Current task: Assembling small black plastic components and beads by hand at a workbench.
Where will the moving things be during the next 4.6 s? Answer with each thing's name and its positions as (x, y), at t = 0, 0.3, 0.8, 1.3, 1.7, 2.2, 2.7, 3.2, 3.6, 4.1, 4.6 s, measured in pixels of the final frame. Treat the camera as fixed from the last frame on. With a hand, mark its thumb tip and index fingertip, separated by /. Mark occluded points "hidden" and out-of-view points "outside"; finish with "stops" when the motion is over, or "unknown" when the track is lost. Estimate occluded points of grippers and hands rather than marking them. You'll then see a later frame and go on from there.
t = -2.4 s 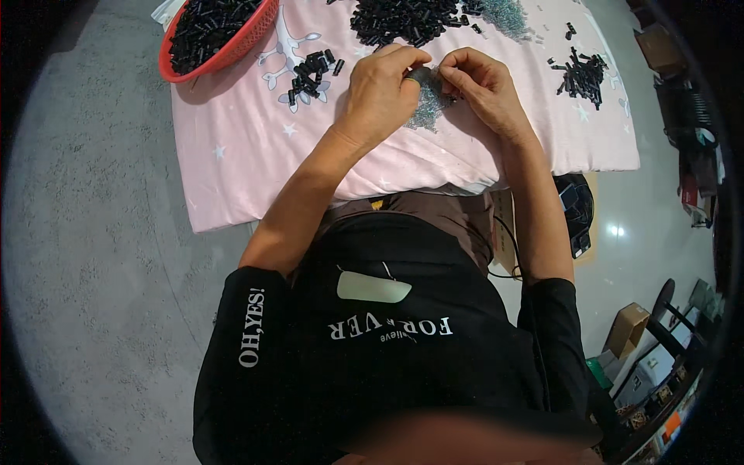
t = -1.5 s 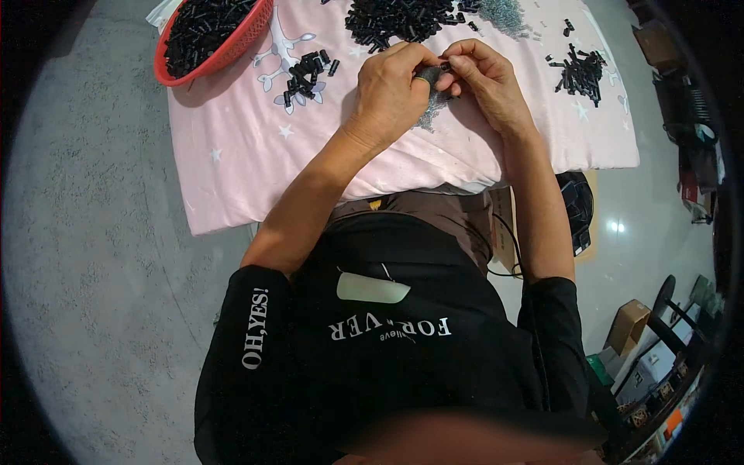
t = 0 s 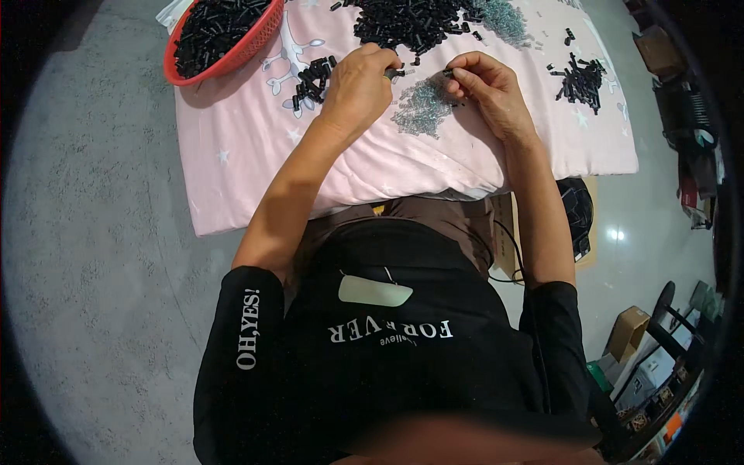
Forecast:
left hand: (377, 74)/(395, 63) (387, 72)/(401, 63) (404, 76)/(426, 61) (416, 86)/(436, 69) (415, 86)/(435, 71) (417, 87)/(440, 76) (421, 88)/(443, 80) stops

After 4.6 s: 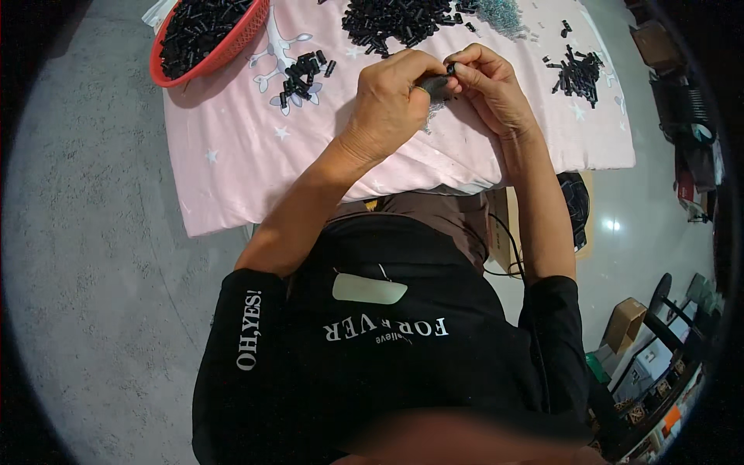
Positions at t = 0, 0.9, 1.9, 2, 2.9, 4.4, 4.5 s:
left hand: (415, 83)/(439, 71) (412, 92)/(433, 76) (412, 85)/(435, 76) (413, 85)/(435, 77) (425, 86)/(461, 63) (398, 54)/(416, 41) (401, 54)/(418, 41)
right hand: (459, 64)/(454, 60) (463, 65)/(458, 61) (456, 67)/(450, 60) (456, 69)/(449, 61) (460, 76)/(448, 44) (446, 60)/(440, 46) (444, 62)/(438, 47)

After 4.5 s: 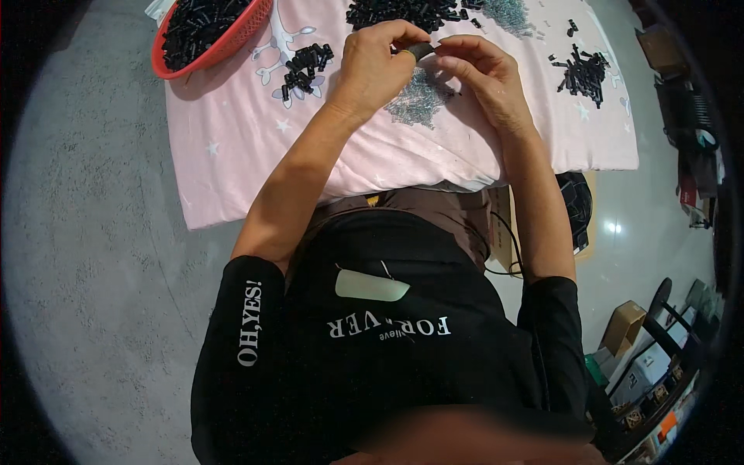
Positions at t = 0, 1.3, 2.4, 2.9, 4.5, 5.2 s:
small black plastic tube: hidden (399, 89) hidden hidden (400, 61) (398, 63)
left hand: (405, 50)/(422, 37) (356, 68)/(370, 59) (411, 62)/(430, 48) (379, 90)/(397, 81) (383, 61)/(397, 47) (356, 62)/(371, 49)

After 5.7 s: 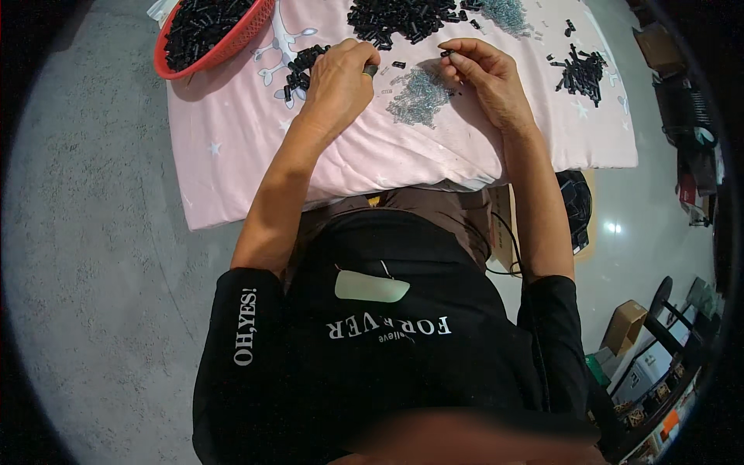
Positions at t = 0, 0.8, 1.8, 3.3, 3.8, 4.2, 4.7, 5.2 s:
left hand: (357, 70)/(373, 59) (362, 71)/(379, 55) (379, 72)/(394, 56) (362, 65)/(379, 50) (361, 64)/(375, 49) (362, 53)/(378, 41) (365, 55)/(380, 44) (400, 25)/(411, 24)

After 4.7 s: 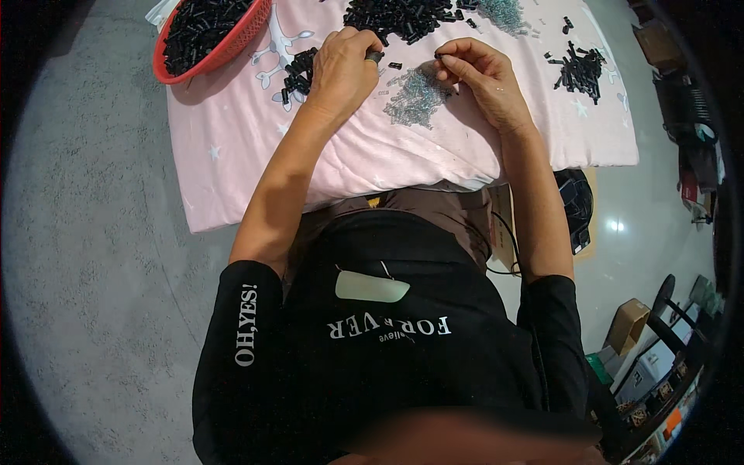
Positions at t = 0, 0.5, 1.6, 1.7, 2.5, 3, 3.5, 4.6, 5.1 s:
left hand: (362, 56)/(377, 45) (396, 26)/(407, 25) (393, 64)/(408, 46) (402, 68)/(417, 50) (290, 464)/(263, 419) outside/(242, 435) (231, 464)/(249, 418) (328, 238)/(318, 258) (360, 138)/(372, 131)

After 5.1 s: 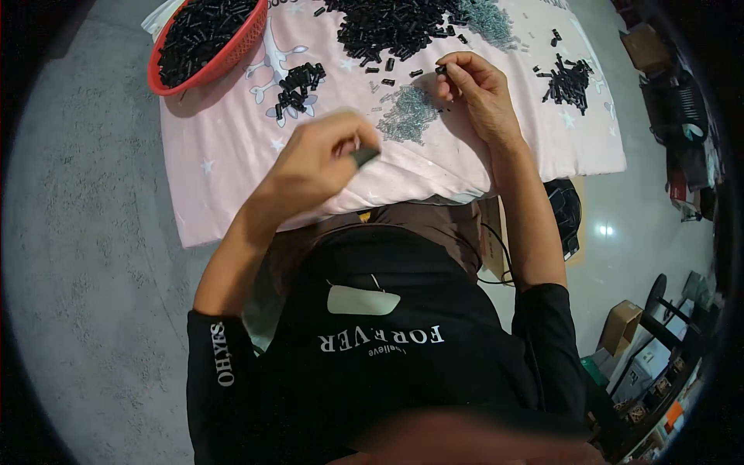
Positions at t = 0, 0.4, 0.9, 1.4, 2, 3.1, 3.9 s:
left hand: (353, 155)/(365, 148) (370, 65)/(393, 51) (349, 70)/(365, 59) (352, 75)/(370, 62) (388, 79)/(410, 61) (401, 85)/(423, 68) (410, 88)/(426, 79)

